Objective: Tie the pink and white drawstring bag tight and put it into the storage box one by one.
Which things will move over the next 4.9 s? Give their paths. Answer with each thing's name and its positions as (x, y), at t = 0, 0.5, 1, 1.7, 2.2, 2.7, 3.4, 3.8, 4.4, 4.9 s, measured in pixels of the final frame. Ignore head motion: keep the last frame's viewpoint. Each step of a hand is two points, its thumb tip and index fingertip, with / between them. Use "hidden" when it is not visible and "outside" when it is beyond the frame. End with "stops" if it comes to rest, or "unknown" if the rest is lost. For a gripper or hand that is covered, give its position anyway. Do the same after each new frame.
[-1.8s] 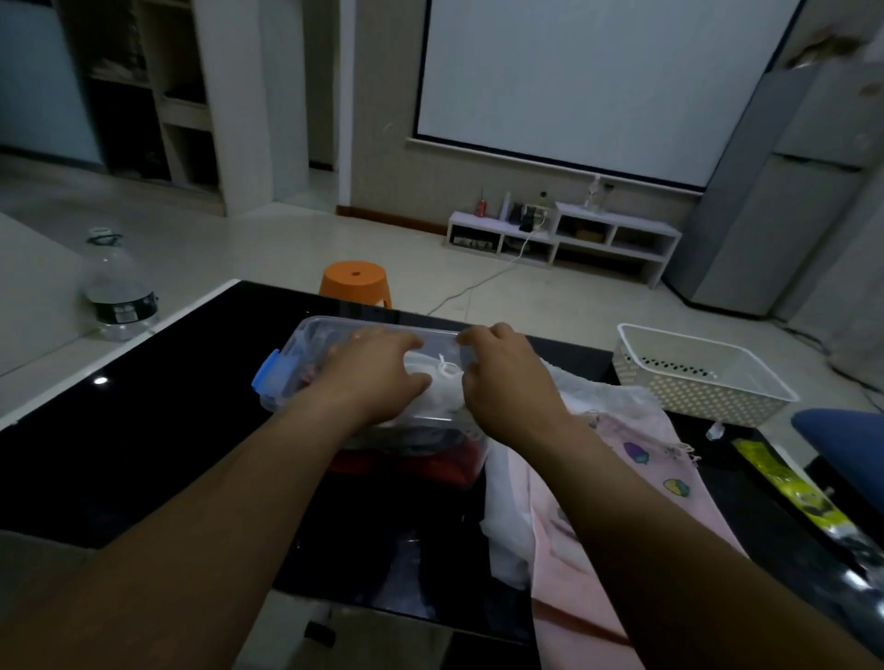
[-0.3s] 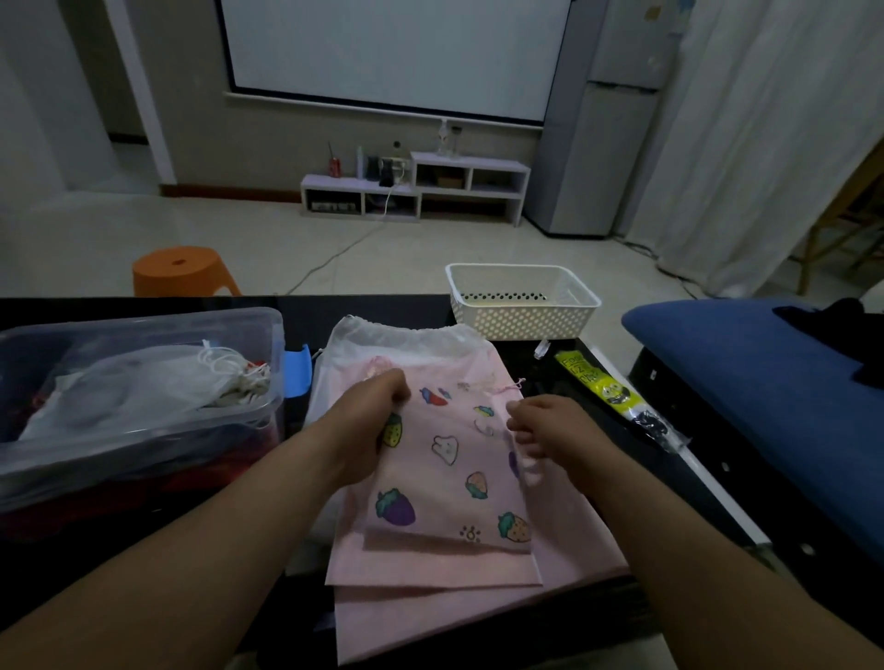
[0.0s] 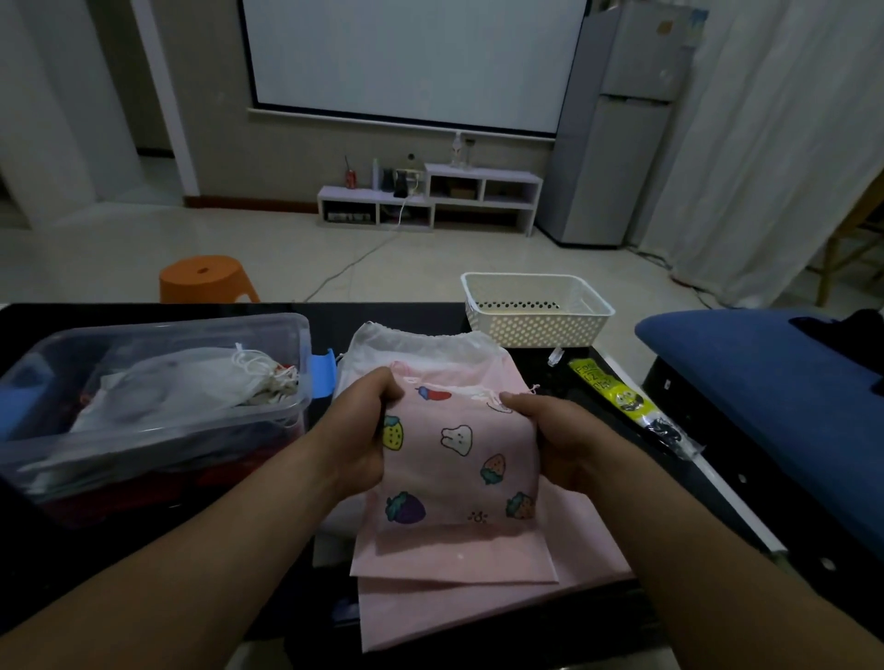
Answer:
pink strawberry-print drawstring bag: (457, 456) (469, 534) (454, 521) (458, 525) (460, 521) (467, 525) (465, 540) (466, 537) (459, 557) (461, 580)
left hand: (406, 399)/(440, 393) (406, 449)/(404, 446) (415, 396)/(433, 396) (402, 387)/(428, 394) (398, 389)/(418, 399) (367, 377)/(395, 389) (478, 358)/(486, 367) (450, 340)/(458, 372) (426, 345)/(428, 382) (407, 358)/(429, 372)
right hand: (496, 402)/(484, 411) (495, 436)/(492, 450) (487, 386)/(471, 393) (489, 402)/(475, 404) (501, 389)/(494, 393) (531, 408)/(532, 397) (450, 354)/(444, 356) (455, 408)/(446, 406) (449, 402)/(437, 409) (454, 433)/(448, 440)

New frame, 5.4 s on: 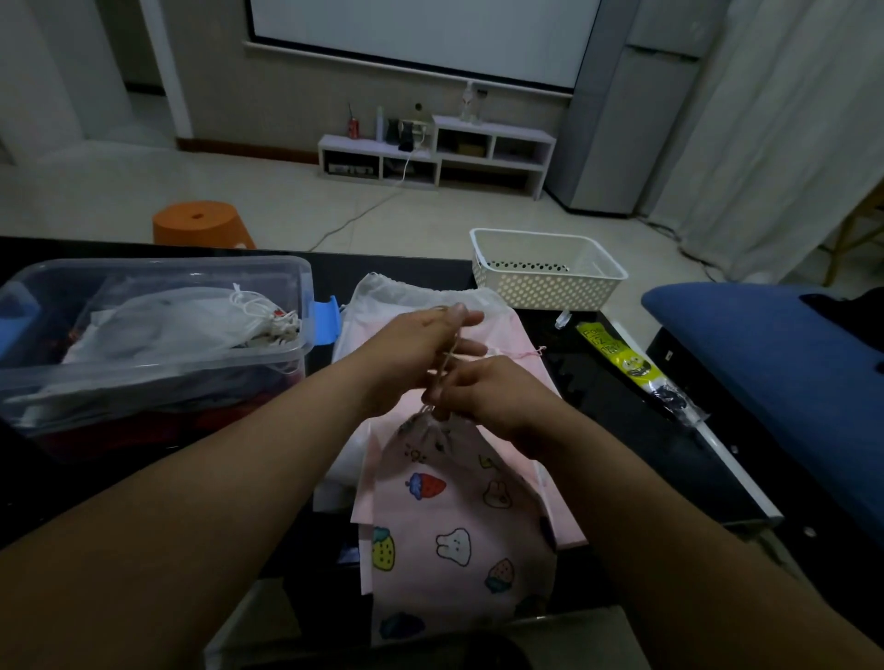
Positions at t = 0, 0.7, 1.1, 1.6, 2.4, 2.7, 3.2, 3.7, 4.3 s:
pink strawberry-print drawstring bag: (461, 532) (464, 524) (462, 525) (462, 525) (463, 526) (469, 525) (482, 519) (475, 522) (465, 522)
left hand: (461, 306)/(483, 318) (451, 374)/(445, 393) (443, 372)/(440, 360) (450, 379)/(437, 398) (459, 395)/(461, 393) (461, 395)/(446, 407) (460, 391)/(464, 396) (454, 392)/(450, 397) (448, 395)/(444, 404)
right hand: (439, 399)/(431, 410) (461, 393)/(459, 394) (458, 391)/(452, 398) (459, 398)/(456, 398) (462, 389)/(463, 393) (457, 384)/(460, 384) (456, 373)/(457, 371) (460, 374)/(461, 381) (455, 378)/(454, 383)

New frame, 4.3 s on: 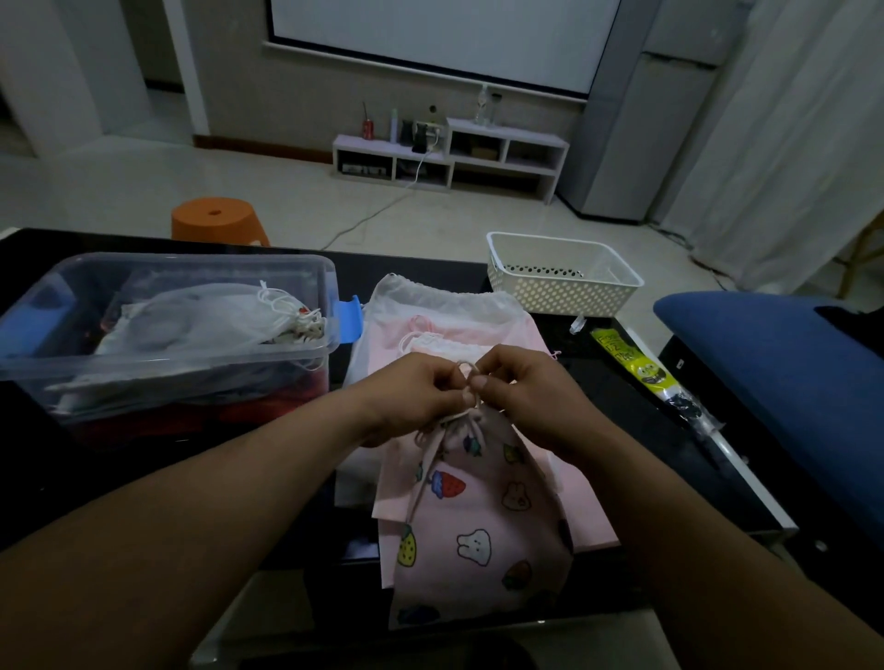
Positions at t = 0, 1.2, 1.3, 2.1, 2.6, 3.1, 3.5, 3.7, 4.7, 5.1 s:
pink strawberry-print drawstring bag: (482, 522) (514, 514) (508, 506) (504, 509) (483, 490) (463, 397) (323, 310) (229, 287) (226, 325) (238, 319)
left hand: (467, 396)/(463, 405) (466, 399)/(456, 404) (462, 400)/(454, 400) (473, 383)/(457, 413) (467, 372)/(459, 381) (392, 393)/(410, 386) (219, 235)/(238, 239) (113, 201)/(132, 225) (210, 329)/(187, 335) (201, 305)/(191, 282)
right hand: (475, 379)/(475, 384) (476, 375)/(475, 384) (473, 368)/(472, 379) (494, 364)/(490, 376) (467, 369)/(478, 395) (531, 293)/(517, 304) (430, 275)/(421, 286) (327, 253)/(339, 280) (246, 336)/(259, 333) (267, 307)/(273, 307)

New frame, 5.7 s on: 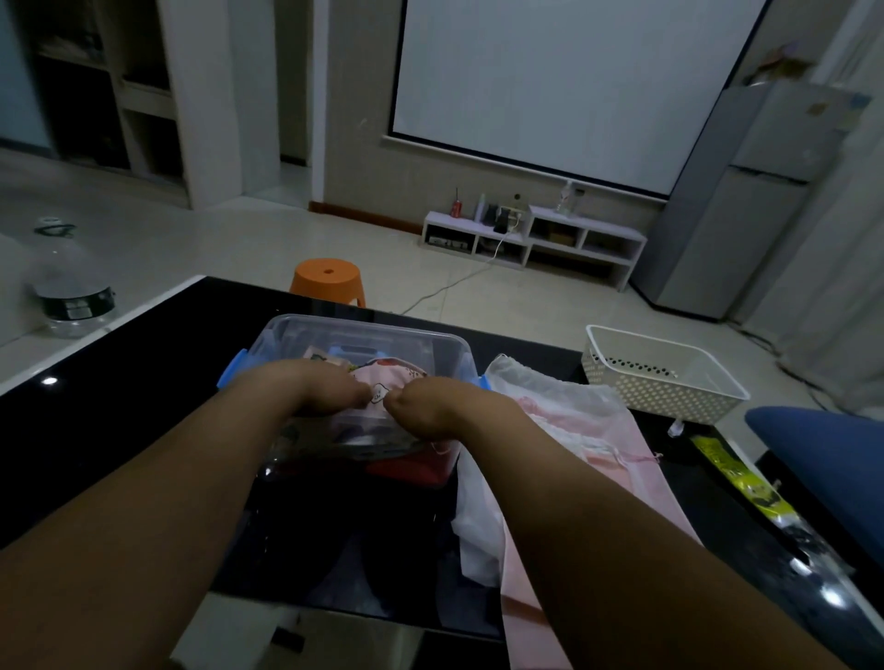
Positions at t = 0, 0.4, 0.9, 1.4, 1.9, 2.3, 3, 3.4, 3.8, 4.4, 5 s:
pink strawberry-print drawstring bag: (378, 384) (380, 381) (350, 372) (369, 389) stops
small translucent white drawstring bag: (587, 453) (587, 453) (587, 453) (587, 453) (615, 510) (630, 504) (634, 560) (626, 548) (632, 547) (643, 573) (668, 584)
left hand: (369, 389)/(350, 387) (359, 360)/(356, 367) (472, 369)/(474, 356) (562, 472)/(551, 462) (537, 456)/(517, 435) (550, 429)/(547, 435) (555, 449)/(555, 463) (554, 435)/(565, 436) (552, 434)/(560, 439) (537, 437)/(543, 434) (611, 430)/(618, 440)
right hand: (390, 394)/(390, 404) (420, 370)/(425, 383) (546, 383)/(530, 378) (627, 497)/(627, 506) (606, 485)/(610, 490) (620, 463)/(606, 465) (624, 461)/(604, 467) (625, 452)/(614, 457) (631, 448)/(619, 444) (651, 469)/(664, 469) (629, 416)/(612, 415)

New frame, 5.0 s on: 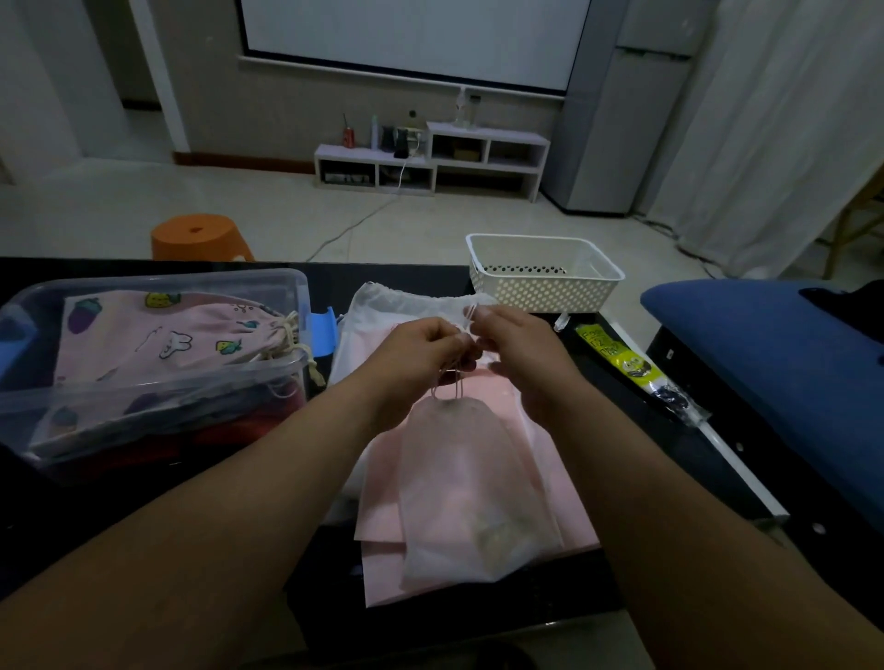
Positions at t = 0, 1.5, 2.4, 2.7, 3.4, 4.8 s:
small translucent white drawstring bag: (467, 490) (473, 519) (467, 501) (468, 503) (467, 512) (485, 486)
left hand: (462, 336)/(473, 346) (451, 333)/(456, 342) (447, 378)/(446, 396) (451, 380)/(451, 402) (464, 389)/(455, 401) (436, 386)/(421, 403)
right hand: (477, 318)/(462, 320) (442, 388)/(432, 395) (462, 372)/(459, 379) (463, 372)/(460, 379) (467, 379)/(463, 381) (488, 366)/(485, 377)

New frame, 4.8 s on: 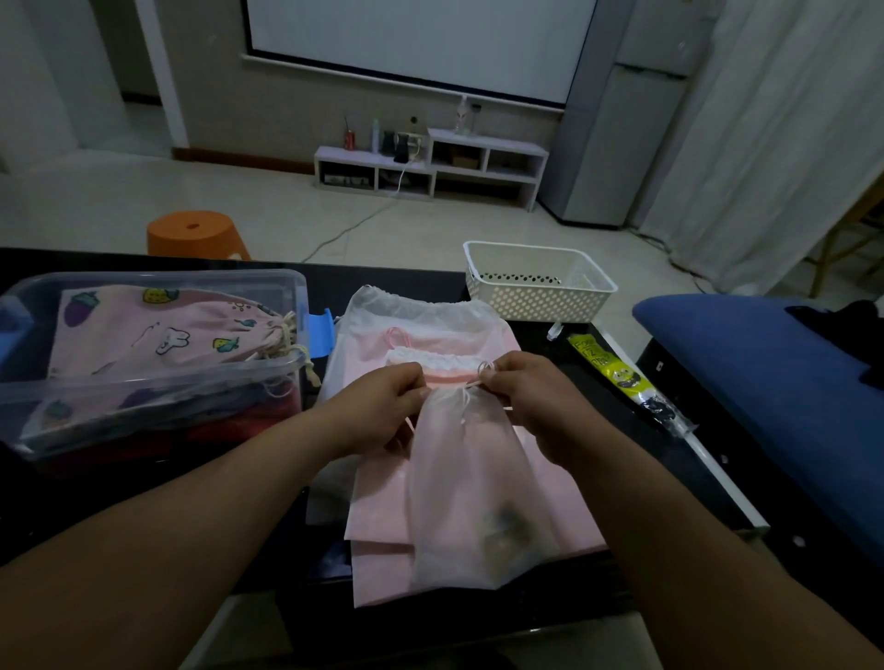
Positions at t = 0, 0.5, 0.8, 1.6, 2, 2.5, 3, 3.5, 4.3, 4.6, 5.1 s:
small translucent white drawstring bag: (475, 490) (472, 486) (441, 473) (386, 335) (171, 277) (178, 320) (185, 319) (100, 331) (123, 334) stops
plain pink drawstring bag with white top: (387, 486) (387, 486) (387, 486) (387, 486) (387, 486) (387, 486) (387, 486) (387, 486) (448, 456) (455, 473) (445, 482)
left hand: (430, 390)/(415, 406) (468, 404)/(478, 404) (456, 386)/(458, 395) (260, 281)/(282, 299) (5, 222)/(21, 238) (125, 328)/(114, 312) (132, 311)/(132, 297) (253, 297)/(256, 274) (413, 376)/(395, 333) (403, 366)/(387, 355) (396, 347)/(395, 359)
right hand: (482, 372)/(478, 383) (490, 359)/(491, 354) (462, 379)/(466, 383) (460, 309)/(457, 336) (263, 263)/(258, 277) (229, 331)/(246, 329) (238, 291)/(232, 303) (391, 295)/(381, 301) (487, 381)/(489, 369) (499, 387)/(499, 387) (490, 362)/(486, 359)

